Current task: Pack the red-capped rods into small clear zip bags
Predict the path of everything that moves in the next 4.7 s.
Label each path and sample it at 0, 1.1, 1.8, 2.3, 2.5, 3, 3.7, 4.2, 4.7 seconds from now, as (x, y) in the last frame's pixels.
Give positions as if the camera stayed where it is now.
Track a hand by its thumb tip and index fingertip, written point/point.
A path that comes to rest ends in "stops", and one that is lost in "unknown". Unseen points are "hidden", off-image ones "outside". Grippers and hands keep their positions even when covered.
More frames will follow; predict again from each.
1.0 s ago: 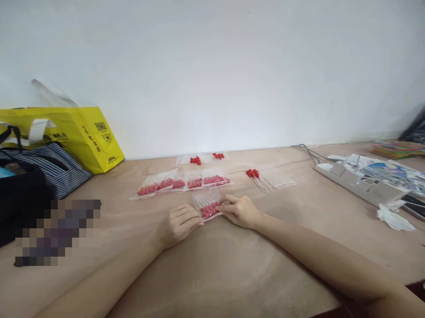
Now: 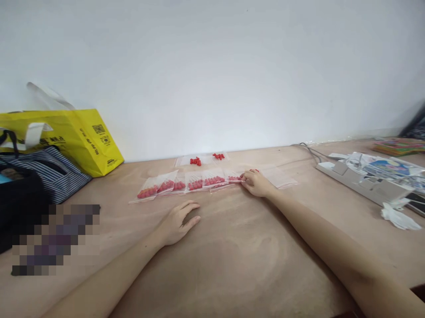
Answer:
small clear zip bag: (281, 178) (279, 172) (216, 220) (220, 218) (216, 220) (216, 219) (214, 218) (213, 220) (210, 221)
red-capped rod: (264, 180) (264, 180) (264, 180) (264, 180) (264, 180) (264, 180) (263, 179) (240, 196) (219, 212)
left hand: (198, 217)/(201, 208) (199, 216)/(202, 208) (203, 226)/(209, 218) (208, 233)/(214, 212) (204, 234)/(211, 214) (212, 234)/(211, 204) (211, 232)/(211, 207) stops
right hand: (243, 183)/(243, 184) (272, 179)/(275, 178) (229, 212)/(228, 213) (238, 221)/(231, 216) (240, 240)/(225, 223) (235, 252)/(216, 232) (260, 175)/(264, 171) (246, 182)/(253, 169) (229, 202)/(230, 200)

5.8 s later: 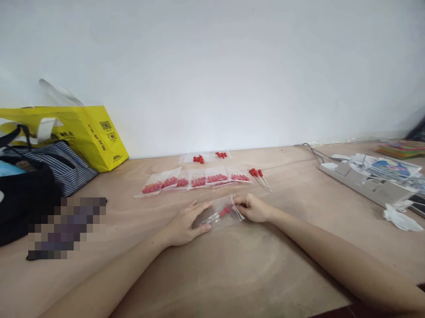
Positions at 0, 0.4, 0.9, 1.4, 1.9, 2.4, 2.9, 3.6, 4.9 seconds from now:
red-capped rod: (264, 179) (265, 179) (280, 172) (249, 194) (230, 209) (221, 217) (218, 217) stops
red-capped rod: hidden hidden (261, 179) (261, 179) (261, 179) (261, 179) (261, 179) (259, 178) (236, 202)
right hand: (233, 207)/(230, 211) (261, 171)/(264, 172) (275, 163)/(275, 163) (256, 177)/(257, 177) (240, 200)/(243, 198) (233, 216)/(234, 215) (230, 216)/(230, 214) (254, 173)/(257, 173) (241, 194)/(243, 193)

